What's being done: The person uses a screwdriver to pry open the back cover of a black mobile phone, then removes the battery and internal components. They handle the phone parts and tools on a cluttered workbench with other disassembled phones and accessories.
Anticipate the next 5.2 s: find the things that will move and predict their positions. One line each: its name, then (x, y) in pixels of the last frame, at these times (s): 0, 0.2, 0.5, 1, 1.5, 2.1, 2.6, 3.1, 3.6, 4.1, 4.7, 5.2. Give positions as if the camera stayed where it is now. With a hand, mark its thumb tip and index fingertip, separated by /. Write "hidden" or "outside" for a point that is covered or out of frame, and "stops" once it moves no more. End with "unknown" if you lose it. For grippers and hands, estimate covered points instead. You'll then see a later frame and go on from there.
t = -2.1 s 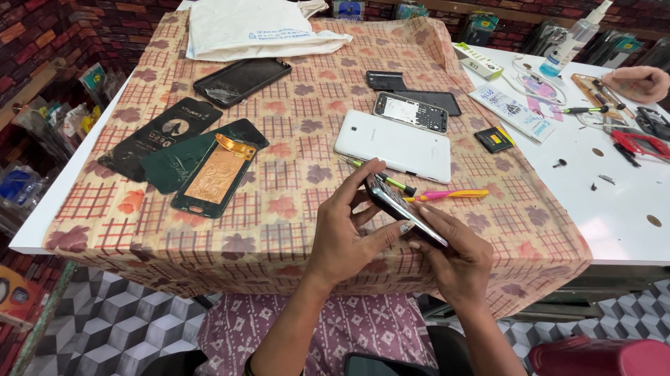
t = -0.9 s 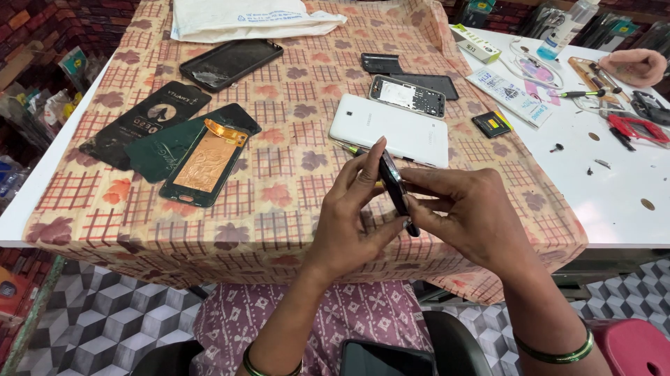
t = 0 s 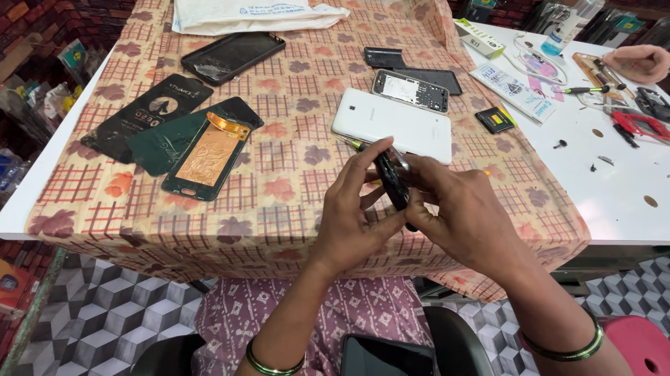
black keypad phone body: (395, 186) (391, 183) (388, 182) (382, 179) (382, 177) (377, 174) (377, 173) (374, 173) (382, 175) (424, 152) (406, 186) (390, 202)
left hand: (417, 214)/(391, 140) (414, 213)/(385, 136) (411, 210)/(381, 134) (395, 198)/(363, 130) (399, 198)/(367, 129) (397, 195)/(358, 130) (394, 193)/(356, 130) (396, 198)/(357, 132) (399, 200)/(354, 150) (412, 208)/(392, 148) (375, 172)/(391, 155) (359, 208)/(382, 186)
right hand: (408, 193)/(400, 156) (407, 194)/(402, 162) (406, 185)/(407, 166) (417, 211)/(402, 182) (420, 224)/(400, 182) (408, 225)/(404, 178) (401, 217)/(406, 174) (408, 218)/(401, 178) (422, 196)/(426, 171) (442, 153)/(462, 111) (401, 189)/(416, 176) (393, 209)/(405, 198)

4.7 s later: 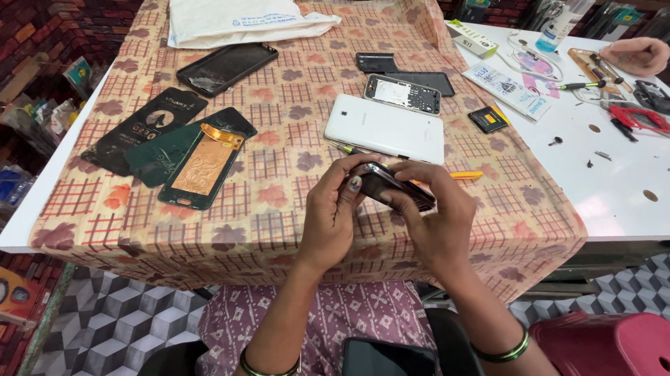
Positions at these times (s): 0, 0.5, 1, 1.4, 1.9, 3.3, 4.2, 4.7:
black keypad phone body: (393, 188) (379, 204) (379, 205) (378, 205) (376, 207) (364, 207) (379, 201) (369, 200)
left hand: (362, 176)/(377, 158) (350, 211)/(371, 189) (360, 225)/(372, 192) (350, 216)/(374, 194) (354, 214)/(365, 199) (350, 203)/(353, 202) (347, 193)/(351, 183) (356, 213)/(341, 161)
right hand: (389, 192)/(402, 178) (382, 211)/(393, 200) (377, 215)/(393, 203) (382, 216)/(397, 201) (387, 215)/(396, 203) (347, 223)/(371, 200) (387, 214)/(395, 188) (372, 211)/(384, 193)

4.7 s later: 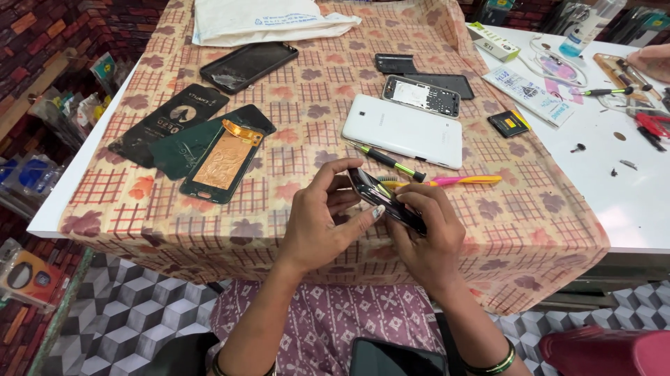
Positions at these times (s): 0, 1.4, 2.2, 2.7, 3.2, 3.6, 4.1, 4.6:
black keypad phone body: (387, 201) (361, 190) (351, 187) (360, 187) (362, 190) (362, 191) (356, 190) (351, 193)
left hand: (374, 213)/(360, 161) (351, 203)/(343, 156) (337, 193)/(336, 151) (348, 205)/(339, 151) (342, 204)/(338, 150) (347, 204)/(334, 152) (346, 202)/(337, 158) (338, 194)/(343, 164)
right hand: (390, 212)/(403, 194) (378, 203)/(371, 177) (368, 212)/(368, 176) (368, 200)/(367, 167) (370, 202)/(368, 169) (369, 202)/(366, 170) (367, 203)/(365, 172) (360, 205)/(362, 174)

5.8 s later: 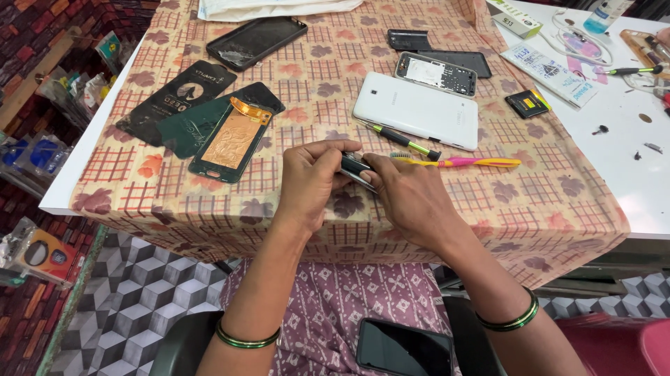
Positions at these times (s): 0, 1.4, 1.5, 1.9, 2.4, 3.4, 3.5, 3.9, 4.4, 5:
black keypad phone body: (358, 170) (388, 159) (388, 157) (380, 162) (372, 159) (370, 161) (369, 161) (358, 150) (367, 162) (364, 182)
left hand: (338, 152)/(357, 150) (359, 139)/(356, 137) (355, 138)/(351, 138) (376, 168)/(359, 121) (360, 146)/(343, 124) (374, 160)/(349, 121) (369, 152)/(345, 114) (336, 130)/(331, 110) (341, 132)/(350, 112) (350, 136)/(369, 126)
right hand: (366, 173)/(370, 159) (408, 154)/(411, 135) (385, 180)/(402, 139) (386, 187)/(390, 145) (397, 189)/(386, 153) (408, 173)/(386, 152) (412, 174)/(387, 152) (400, 191)/(392, 153) (399, 186)/(393, 161) (383, 204)/(367, 147)

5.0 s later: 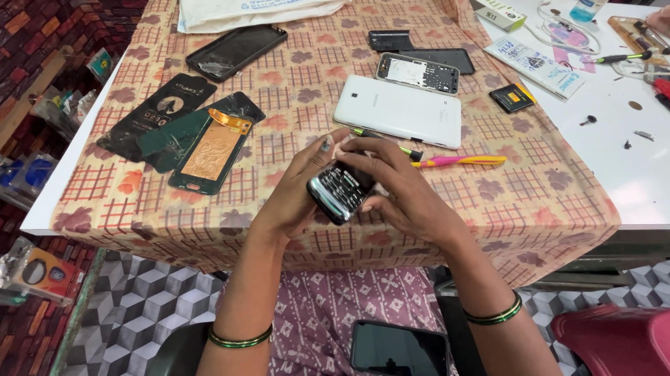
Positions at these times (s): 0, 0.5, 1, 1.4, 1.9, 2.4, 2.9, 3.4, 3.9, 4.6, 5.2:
black keypad phone body: (342, 189) (350, 165) (338, 159) (340, 161) (342, 160) (341, 160) (331, 155) (327, 152) (326, 147) (328, 149) (328, 157)
left hand: (326, 145)/(348, 133) (360, 184)/(354, 141) (347, 167)/(331, 135) (346, 168)/(333, 147) (343, 162)/(337, 146) (346, 158)/(348, 153) (326, 149)/(326, 140) (323, 143)/(327, 141) (324, 145)/(320, 127) (335, 152)/(319, 120) (333, 159)/(327, 130)
right hand: (360, 211)/(342, 155) (368, 178)/(360, 143) (381, 171)/(364, 151) (383, 169)/(364, 155) (389, 163)/(369, 155) (387, 164)/(374, 158) (394, 161)/(373, 149) (382, 171)/(370, 153) (373, 189)/(365, 166) (370, 197)/(361, 152) (390, 183)/(372, 156)

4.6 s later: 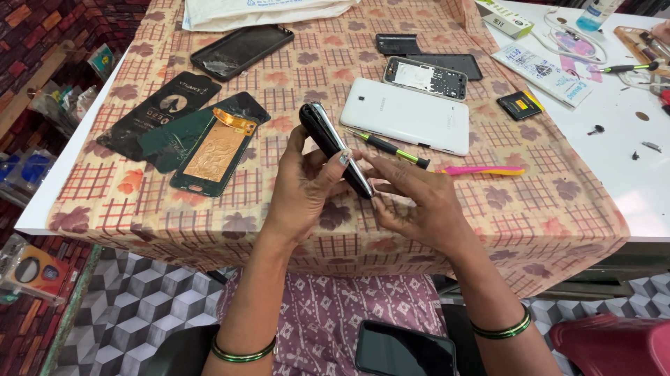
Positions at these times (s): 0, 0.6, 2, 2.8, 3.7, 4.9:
black keypad phone body: (336, 150) (336, 159) (344, 165) (351, 182) (354, 188) (354, 188)
silver phone front frame: hidden (350, 147) (357, 137) (382, 118) (360, 115) (388, 140)
green phone circuit board: hidden hidden (353, 149) (370, 135) (350, 140) (381, 136)
left hand: (343, 154)/(326, 121) (341, 162)/(334, 131) (351, 172)/(334, 132) (348, 205)/(312, 143) (340, 140)/(329, 127) (349, 143)/(368, 132)
right hand: (376, 200)/(369, 155) (396, 186)/(380, 158) (394, 172)/(390, 142) (409, 161)/(412, 134) (388, 156)/(390, 122) (418, 148)/(383, 147)

